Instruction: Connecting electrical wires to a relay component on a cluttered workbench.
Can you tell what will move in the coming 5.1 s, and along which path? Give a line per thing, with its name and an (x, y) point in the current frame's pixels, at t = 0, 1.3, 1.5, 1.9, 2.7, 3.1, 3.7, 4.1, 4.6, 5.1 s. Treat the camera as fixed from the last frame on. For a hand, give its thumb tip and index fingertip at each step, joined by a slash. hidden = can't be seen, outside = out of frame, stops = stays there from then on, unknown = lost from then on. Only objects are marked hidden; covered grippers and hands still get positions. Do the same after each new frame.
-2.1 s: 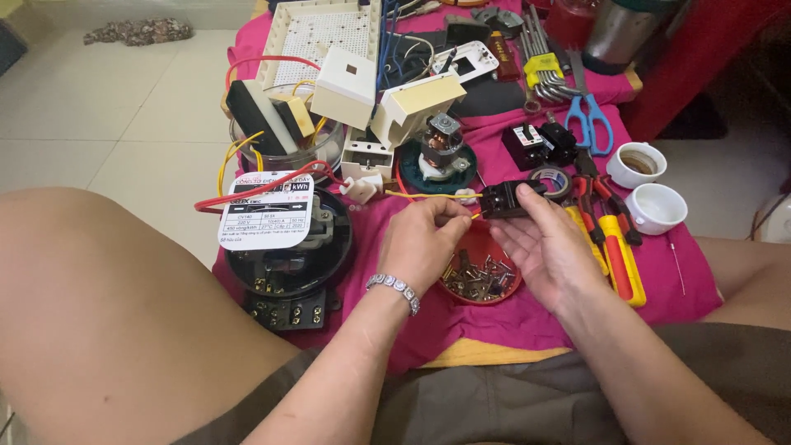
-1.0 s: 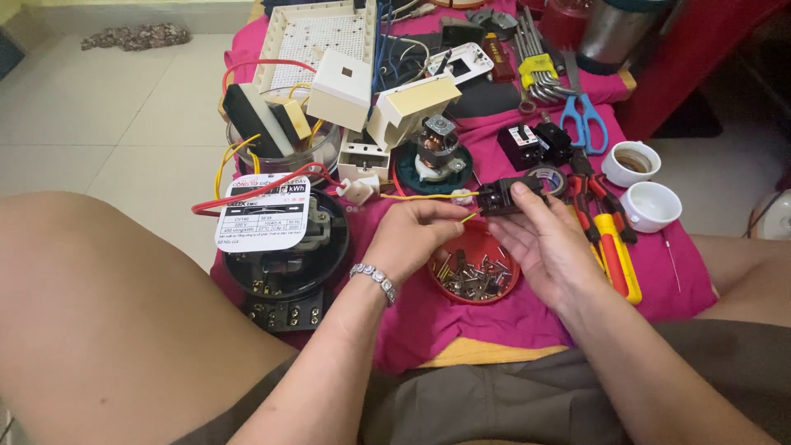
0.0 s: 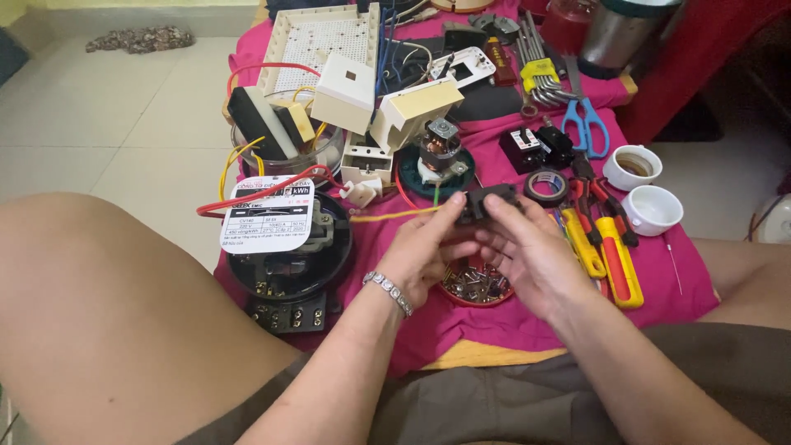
black relay block: (486, 205) (436, 191) (432, 190) (426, 194) (432, 189) stops
yellow wire with green tip: (436, 198) (400, 189) (402, 213) (409, 269) (388, 199) (388, 198) (388, 196) (387, 193) (390, 194) (394, 195)
long red-handled screwdriver: hidden (537, 240) (557, 234) (538, 294) (524, 292) (521, 296) (517, 292) (515, 290) (517, 304) (519, 305)
left hand: (460, 192)/(458, 218) (404, 199)/(405, 208) (400, 197)/(401, 206) (392, 201)/(404, 201) (401, 201)/(409, 200) (401, 201)/(408, 200) (404, 201)/(409, 197) (404, 196)/(410, 194) (411, 197)/(410, 191) (415, 199)/(415, 193)
right hand: (490, 195)/(498, 196) (522, 221)/(521, 234) (551, 229)/(546, 232) (545, 310)/(522, 287) (539, 292)/(506, 279) (543, 293)/(518, 295) (518, 303)/(499, 281) (513, 292)/(497, 299) (503, 297)/(496, 298) (487, 289)/(490, 294)

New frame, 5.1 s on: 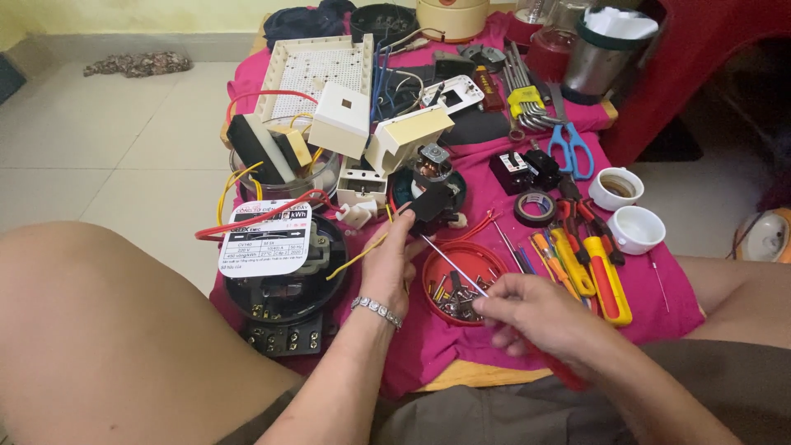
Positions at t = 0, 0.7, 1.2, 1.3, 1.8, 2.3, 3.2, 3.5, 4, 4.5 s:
black relay block: (431, 206) (437, 208) (436, 207) (436, 208) (437, 208) (437, 208) (436, 212) (461, 225) (476, 228) (505, 219)
yellow wire with green tip: (389, 213) (395, 214) (392, 214) (392, 214) (394, 215) (394, 213) (394, 211) (420, 268) (430, 267) (465, 234)
long red-handled screwdriver: (512, 319) (510, 326) (516, 312) (516, 309) (515, 309) (516, 305) (542, 311) (541, 306) (532, 304) (541, 297)
left hand: (410, 216)/(409, 210) (415, 217)/(413, 210) (413, 216)/(413, 208) (412, 217)/(411, 210) (416, 216)/(413, 212) (415, 217)/(412, 211) (406, 207)/(414, 218) (429, 208)/(435, 231) (447, 210)/(452, 232) (452, 252)/(455, 239)
right hand: (481, 304)/(484, 309) (472, 303)/(479, 296) (475, 278)/(468, 290) (474, 283)/(472, 286) (469, 270)/(466, 279) (472, 271)/(466, 278) (499, 233)/(484, 234) (491, 227)/(491, 216) (510, 219)/(505, 231) (535, 214)/(521, 233)

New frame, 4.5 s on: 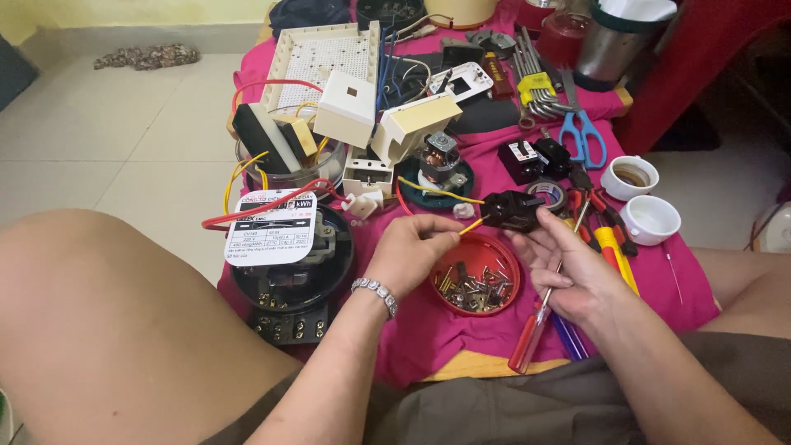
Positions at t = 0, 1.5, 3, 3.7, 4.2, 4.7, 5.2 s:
black relay block: (512, 211) (502, 215) (479, 215) (473, 216) (473, 216) (471, 215) (449, 209)
yellow wire with green tip: (471, 226) (464, 231) (396, 219) (392, 219) (390, 215) (389, 215) (371, 211)
long red-handled screwdriver: (549, 290) (546, 293) (528, 297) (521, 296) (522, 297) (520, 296) (556, 302)
left hand: (457, 245)/(460, 232) (450, 243)/(450, 231) (441, 218)/(439, 217) (438, 219)/(443, 223) (437, 216)/(441, 214) (437, 216)/(439, 215) (417, 214)/(415, 209)
right hand: (543, 207)/(529, 225) (530, 208)/(533, 227) (503, 214)/(507, 229) (492, 223)/(492, 231) (493, 221)/(495, 232) (491, 217)/(495, 232) (519, 213)/(515, 241)

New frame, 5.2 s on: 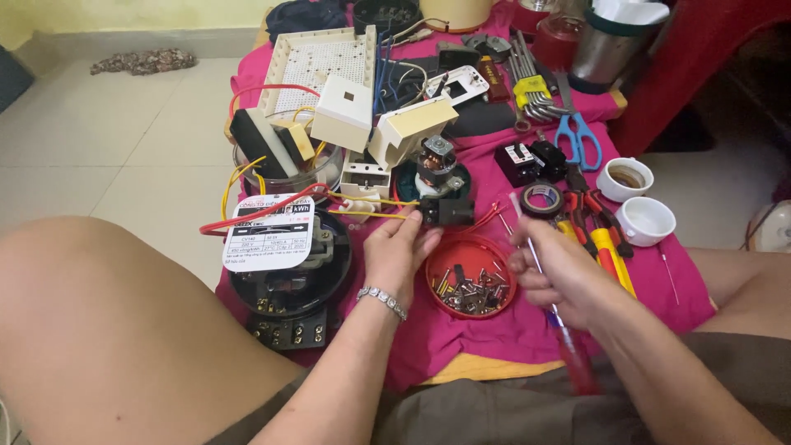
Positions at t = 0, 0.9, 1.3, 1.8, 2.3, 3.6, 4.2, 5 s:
long red-handled screwdriver: (552, 303) (535, 316) (537, 316) (532, 311) (536, 308) (527, 305) (526, 317) (522, 329)
left hand: (415, 216)/(413, 211) (411, 229)/(408, 222) (414, 228)/(419, 225) (413, 227)/(422, 229) (413, 227)/(420, 227) (414, 226)/(422, 226) (415, 224)/(423, 228) (413, 225)/(420, 221)
right hand: (516, 215)/(512, 243) (519, 308)/(502, 287) (532, 330)/(523, 306) (532, 338)/(507, 293) (544, 330)/(515, 291) (539, 315)/(509, 290) (516, 331)/(510, 305) (525, 306)/(500, 309)

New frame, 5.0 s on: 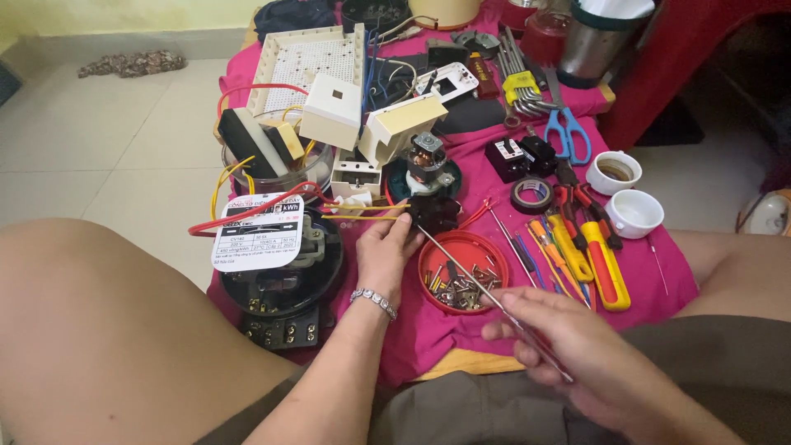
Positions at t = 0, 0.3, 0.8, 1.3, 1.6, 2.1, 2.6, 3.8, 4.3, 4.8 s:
yellow wire with green tip: (362, 218) (363, 217) (362, 215) (363, 216) (363, 217) (362, 216) (362, 215) (363, 208) (361, 212) (367, 186)
long red-handled screwdriver: (512, 320) (510, 314) (510, 314) (506, 319) (506, 307) (506, 304) (507, 313) (503, 315) (502, 315) (504, 306)
left hand: (403, 220)/(410, 216) (404, 219)/(409, 212) (402, 217)/(410, 217) (403, 219)/(412, 222) (402, 219)/(412, 222) (403, 220)/(411, 218) (401, 219)/(411, 217) (405, 215)/(408, 201) (403, 216)/(406, 204) (404, 201)/(407, 189)
right hand: (514, 297)/(490, 301) (497, 318)/(492, 303) (497, 319)/(491, 299) (491, 319)/(485, 301) (504, 303)/(491, 297) (504, 313)/(490, 288) (510, 295)/(491, 296) (501, 306)/(478, 290) (509, 295)/(476, 286) (506, 297)/(474, 272)

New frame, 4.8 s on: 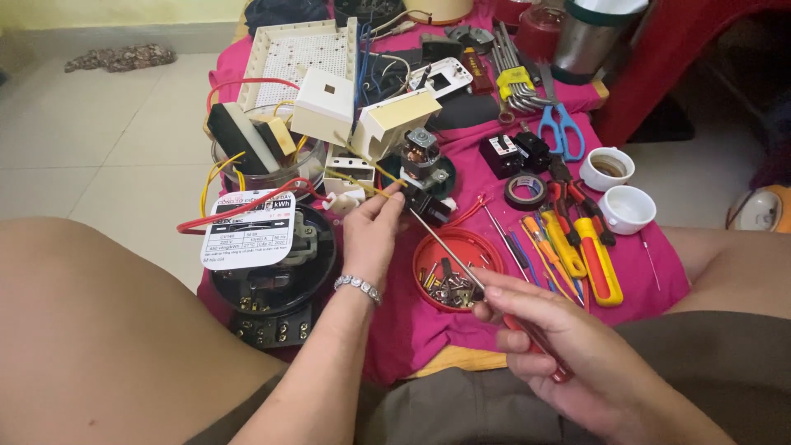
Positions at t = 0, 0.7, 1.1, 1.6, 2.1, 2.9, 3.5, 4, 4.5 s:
black relay block: (428, 205) (418, 218) (410, 209) (414, 216) stops
yellow wire with green tip: (360, 184) (394, 159) (394, 152) (395, 160) (392, 164) (391, 163) (393, 165) stops
left hand: (397, 199)/(401, 187) (400, 201)/(405, 193) (395, 192)/(398, 188) (400, 201)/(403, 193) (398, 204)/(399, 191) (394, 204)/(391, 206) stops
right hand: (500, 296)/(468, 271) (486, 320)/(470, 286) (485, 312)/(467, 280) (492, 316)/(476, 284) (489, 306)/(467, 287) (490, 298)/(468, 285) (490, 310)/(476, 297) (502, 293)/(481, 300) (498, 301)/(483, 296)

